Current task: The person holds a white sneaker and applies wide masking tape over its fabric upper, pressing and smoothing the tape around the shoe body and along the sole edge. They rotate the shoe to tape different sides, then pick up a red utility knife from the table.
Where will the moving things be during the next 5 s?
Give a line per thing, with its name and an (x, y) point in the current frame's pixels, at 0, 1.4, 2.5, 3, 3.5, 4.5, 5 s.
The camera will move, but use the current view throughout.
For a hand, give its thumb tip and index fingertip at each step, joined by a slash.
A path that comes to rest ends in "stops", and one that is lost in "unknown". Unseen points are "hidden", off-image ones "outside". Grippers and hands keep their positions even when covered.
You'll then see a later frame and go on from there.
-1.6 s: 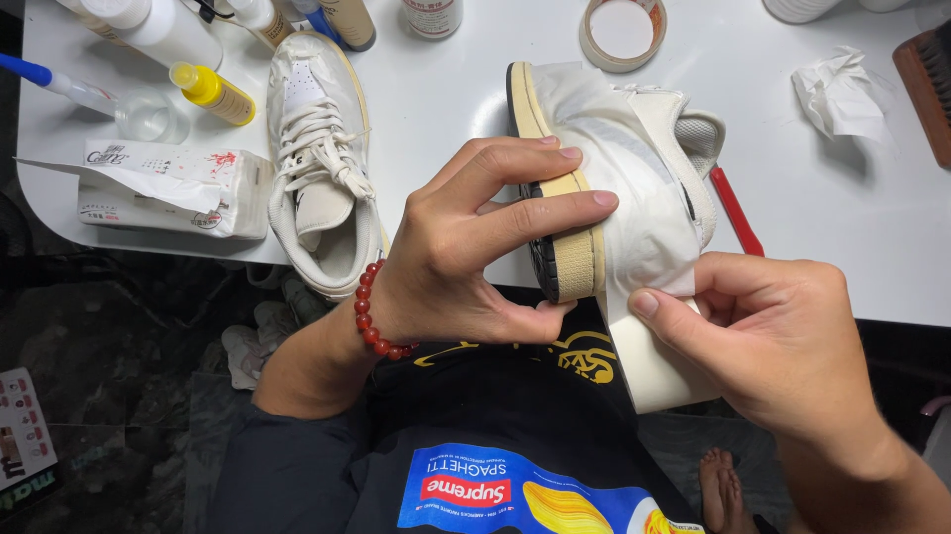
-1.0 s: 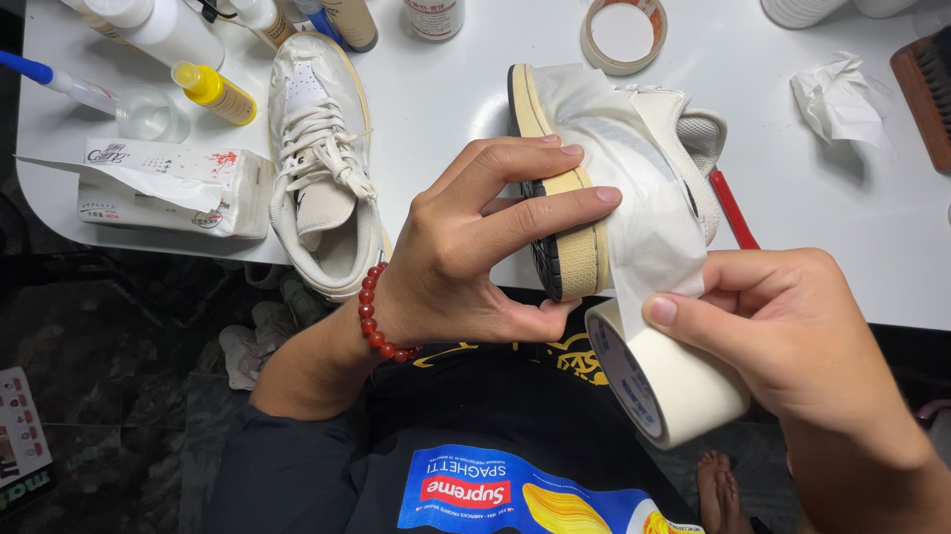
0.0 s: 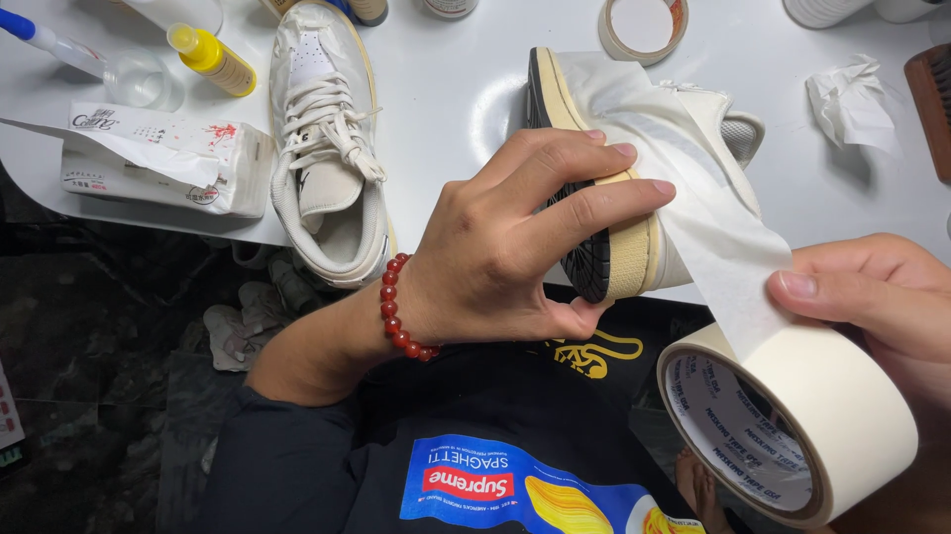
white sneaker with cream and black sole: (639, 160) (593, 76) stops
wide masking tape roll: (785, 423) (656, 292) (669, 278) (667, 286) (660, 291) (655, 302) (653, 308)
red utility knife: (763, 213) (763, 213) (758, 186) (721, 214) (663, 210) (649, 222) (658, 228)
left hand: (603, 283)/(662, 189) (552, 220)/(605, 198) (652, 316)/(629, 252) (659, 346)/(653, 265) (658, 348)/(653, 262) (652, 354)/(650, 272) (645, 359)/(649, 278)
right hand: (775, 282)/(740, 315) (635, 251)/(625, 256) (709, 216)/(711, 189) (741, 223)/(734, 201) (692, 231)/(667, 204) (676, 239)/(658, 211) (685, 239)/(667, 219)

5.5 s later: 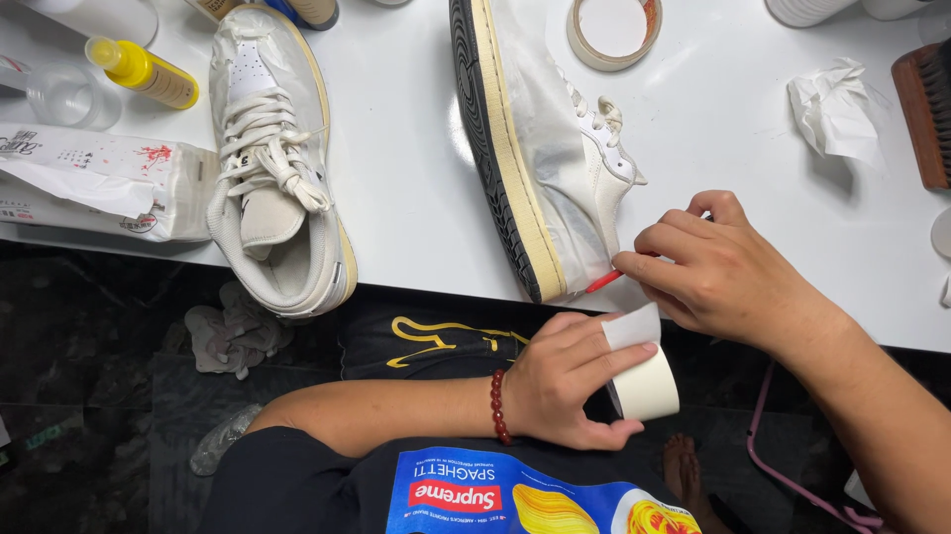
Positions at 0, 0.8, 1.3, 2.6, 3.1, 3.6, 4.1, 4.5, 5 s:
white sneaker with cream and black sole: (541, 145) (541, 145) (569, 135) (243, 366) outside (358, 351) (374, 281) (378, 267) (368, 270)
wide masking tape roll: (642, 377) (697, 347) (828, 165) (778, 178) stops
red utility knife: (611, 277) (813, 388) (766, 192) (686, 211) stops
left hand: (632, 424)/(652, 347) (666, 426)/(672, 283) (548, 287)/(592, 241) (292, 393)/(201, 280) (354, 509)/(341, 377) (481, 473)/(466, 383) (491, 446)/(492, 374) (503, 442)/(501, 377) (507, 436)/(465, 395)
right hand: (645, 285)/(623, 258) (720, 363)/(725, 344) (766, 186)/(784, 176) (423, 300)/(449, 276) (490, 442)/(545, 417) (527, 399)/(512, 393) (531, 403)/(528, 393) (537, 402)/(526, 387) (508, 432)/(525, 363)

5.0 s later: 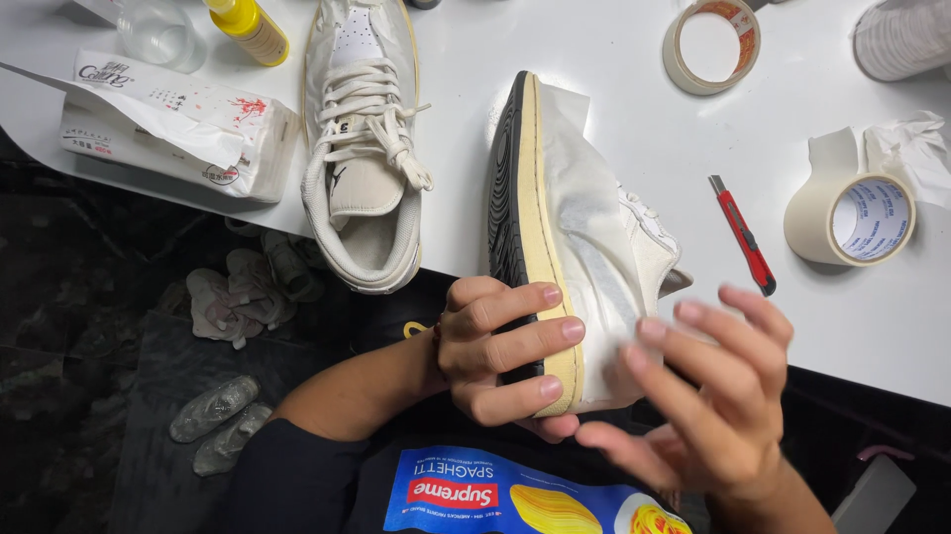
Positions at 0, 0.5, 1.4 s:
white sneaker with cream and black sole: (575, 242) (574, 251) (561, 266)
left hand: (572, 424)/(549, 379) (556, 443)/(538, 413) (548, 457)/(526, 445)
right hand: (577, 421)/(610, 357) (555, 457)/(586, 399) outside/(577, 398)

